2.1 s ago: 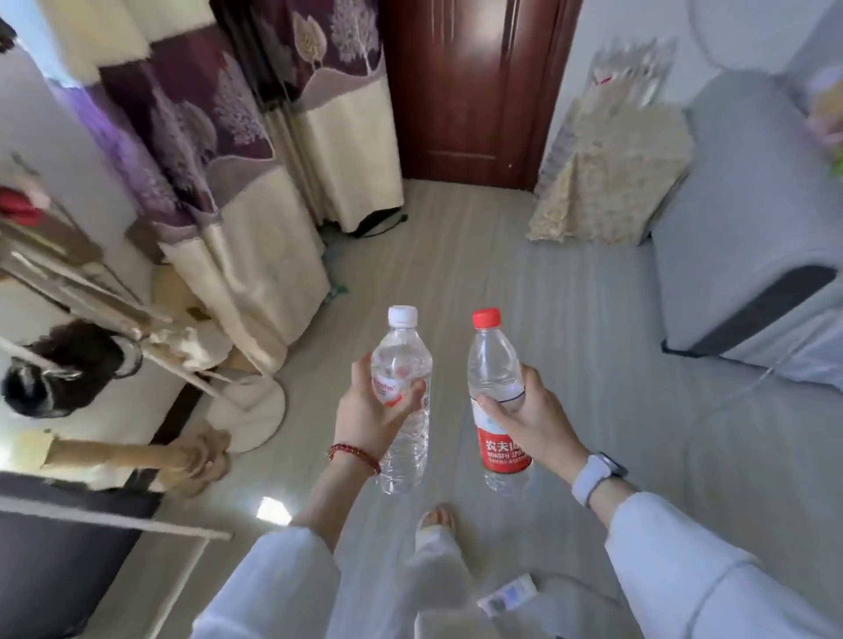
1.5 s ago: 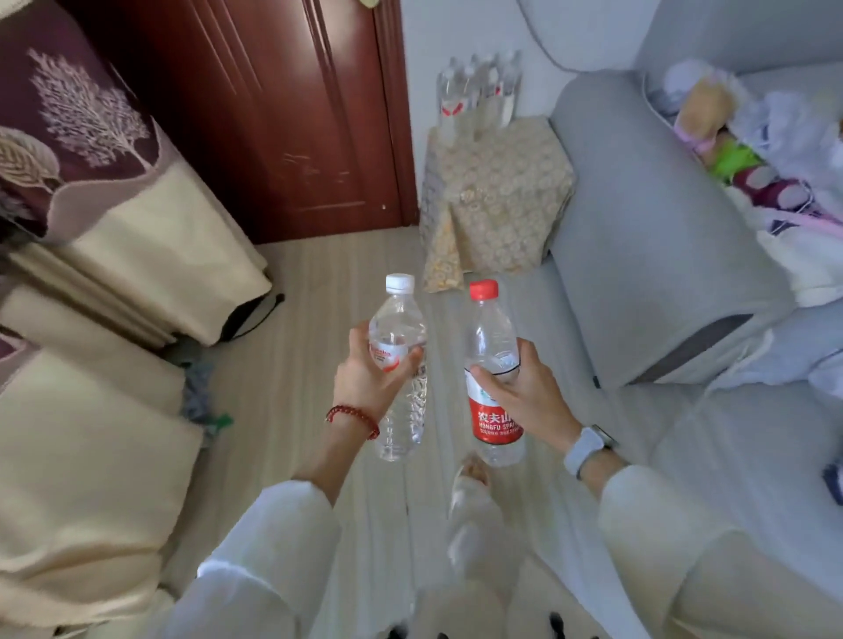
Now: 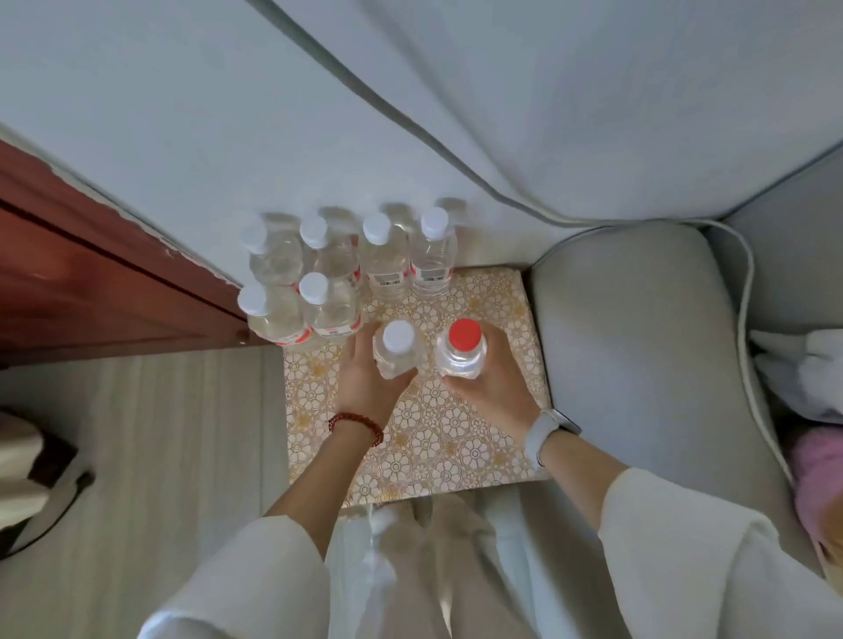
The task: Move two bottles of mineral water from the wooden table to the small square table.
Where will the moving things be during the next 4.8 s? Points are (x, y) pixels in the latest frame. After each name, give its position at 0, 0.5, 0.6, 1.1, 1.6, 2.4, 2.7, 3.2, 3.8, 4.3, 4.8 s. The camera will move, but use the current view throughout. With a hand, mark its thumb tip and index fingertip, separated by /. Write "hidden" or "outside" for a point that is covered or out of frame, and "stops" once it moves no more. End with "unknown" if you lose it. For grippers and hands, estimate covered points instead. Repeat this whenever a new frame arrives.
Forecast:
small white-capped water bottle: (398, 350) (393, 335) (395, 334) (398, 303) (395, 297) stops
red-capped water bottle: (461, 352) (465, 347) (465, 345) (444, 307) (438, 299) (439, 287) stops
left hand: (416, 370)/(378, 323) (408, 338)/(382, 298) (401, 338)/(384, 301) (386, 314)/(382, 275) (385, 313)/(382, 270) (139, 396)/(96, 350) outside unknown
right hand: (441, 378)/(461, 329) (448, 358)/(467, 304) (455, 344)/(466, 309) (438, 304)/(441, 270) (435, 294)/(431, 252) (240, 367)/(240, 324) outside unknown

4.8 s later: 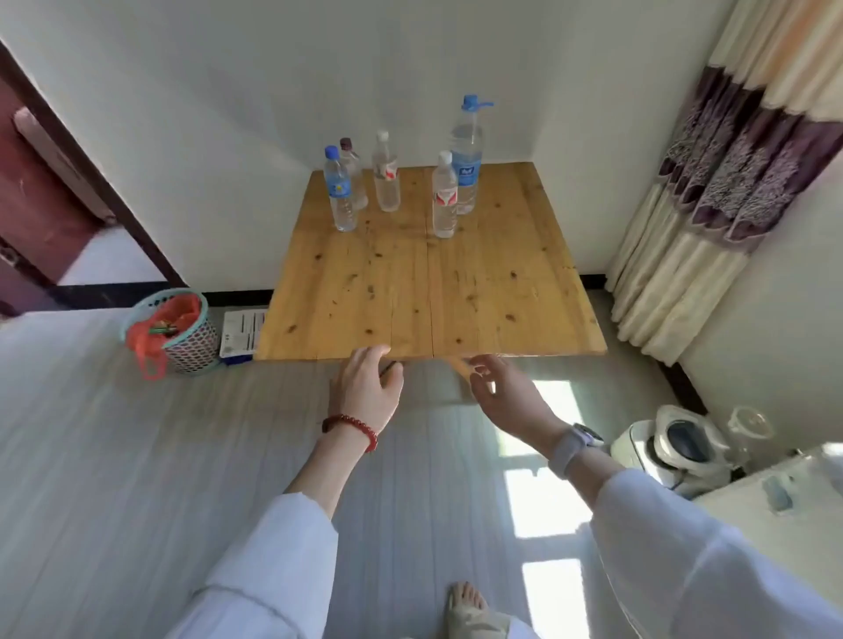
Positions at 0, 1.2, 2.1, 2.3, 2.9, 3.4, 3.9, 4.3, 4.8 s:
small blue-capped water bottle: (340, 190) (340, 190) (492, 281) (547, 413) hidden hidden hidden hidden hidden
small white-capped water bottle: (444, 196) (443, 191) (521, 311) (562, 504) hidden hidden hidden hidden hidden
left hand: (394, 366)/(386, 350) (352, 187)/(337, 181) (507, 288)/(504, 271) (562, 433)/(575, 406) unknown
right hand: (473, 375)/(470, 362) (431, 195)/(456, 194) (516, 313)/(547, 327) (565, 490)/(613, 527) unknown

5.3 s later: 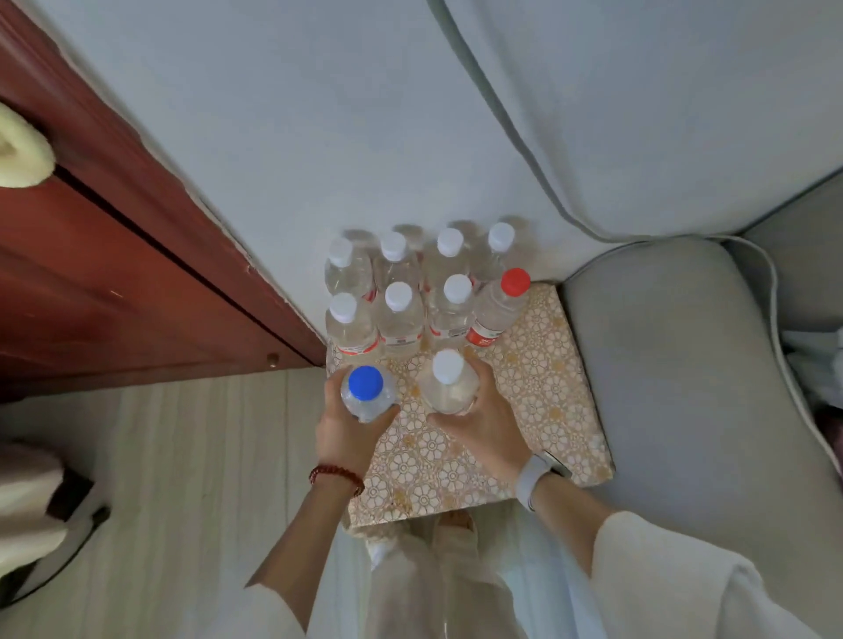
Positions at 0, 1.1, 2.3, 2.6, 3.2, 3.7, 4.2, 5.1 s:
small blue-capped water bottle: (369, 395) (359, 373) stops
small white-capped water bottle: (449, 385) (407, 359) (411, 373) stops
left hand: (397, 405)/(356, 375) (380, 388)/(352, 348) outside unknown
right hand: (425, 415)/(456, 357) (381, 380)/(413, 329) outside unknown

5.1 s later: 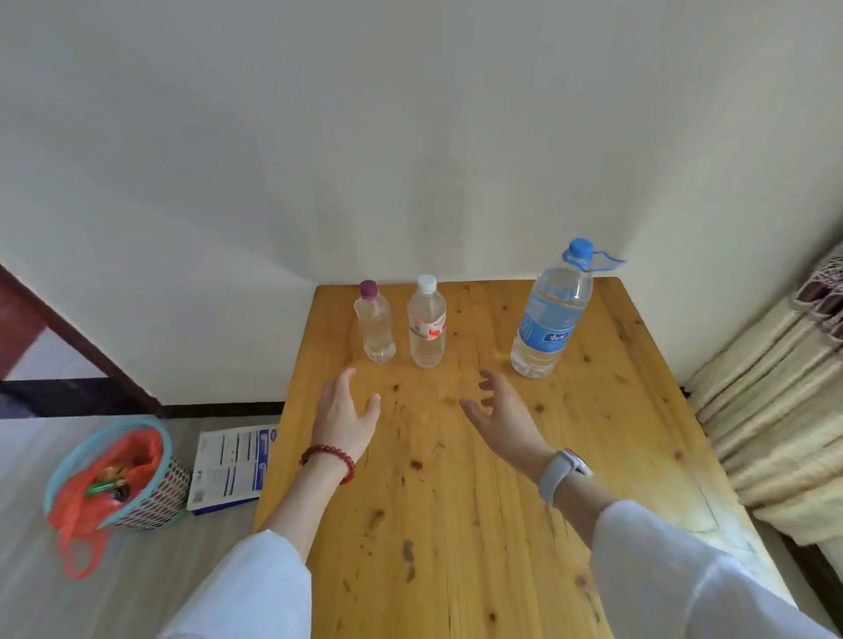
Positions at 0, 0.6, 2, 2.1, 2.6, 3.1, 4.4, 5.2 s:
left hand: (377, 392)/(354, 366) (387, 321)/(370, 307) unknown
right hand: (463, 399)/(482, 366) (414, 329)/(440, 313) unknown

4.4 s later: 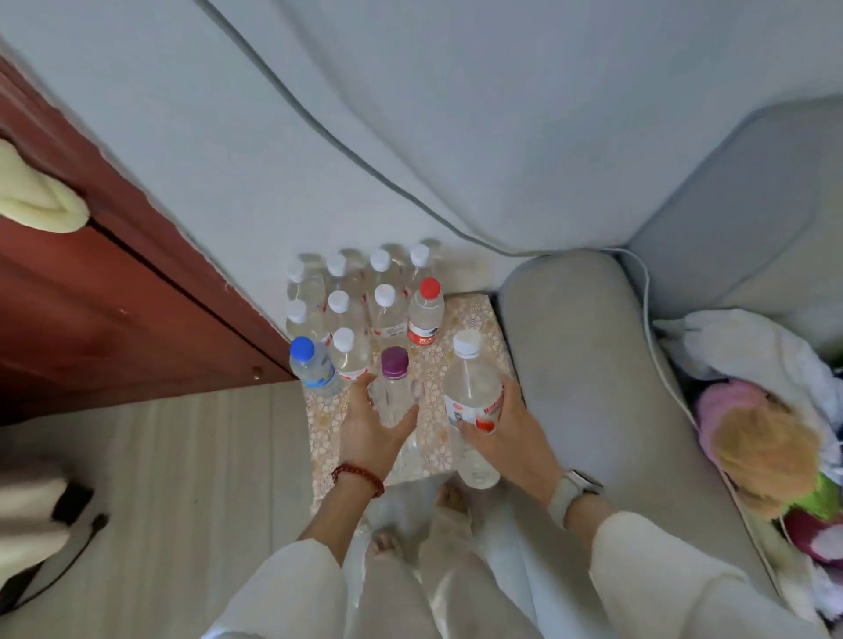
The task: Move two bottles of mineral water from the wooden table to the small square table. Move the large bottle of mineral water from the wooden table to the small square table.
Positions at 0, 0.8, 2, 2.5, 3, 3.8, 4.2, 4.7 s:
purple-capped water bottle: (396, 402) (407, 348) (396, 329) (393, 331) (371, 362) hidden hidden hidden
small white-capped water bottle: (473, 408) (444, 346) (421, 324) (425, 324) (411, 355) hidden hidden hidden
left hand: (417, 405)/(377, 375) (420, 366)/(400, 338) (382, 348)/(386, 330) (385, 369)/(386, 325) (156, 426)/(135, 399) unknown
right hand: (452, 420)/(482, 371) (434, 371)/(452, 331) (411, 337)/(422, 319) (416, 344)/(433, 307) (254, 390)/(252, 377) unknown

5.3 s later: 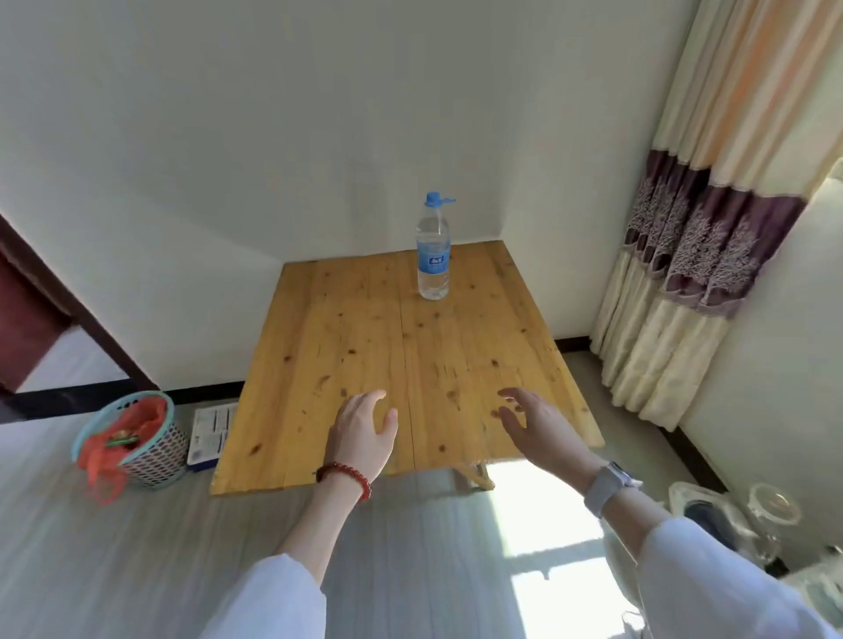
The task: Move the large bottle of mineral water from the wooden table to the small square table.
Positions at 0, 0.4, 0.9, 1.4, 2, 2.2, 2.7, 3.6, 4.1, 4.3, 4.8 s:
large water bottle with blue handle: (433, 249) (433, 249) (435, 240) (436, 266) (579, 460) outside hidden hidden hidden hidden hidden
left hand: (392, 401)/(384, 384) (391, 297)/(382, 292) (440, 243)/(429, 227) (440, 255)/(434, 263) (605, 446)/(592, 422) outside unknown
right hand: (497, 402)/(496, 387) (461, 303)/(468, 294) (430, 273)/(445, 251) (430, 271)/(443, 266) (568, 473)/(630, 473) outside unknown

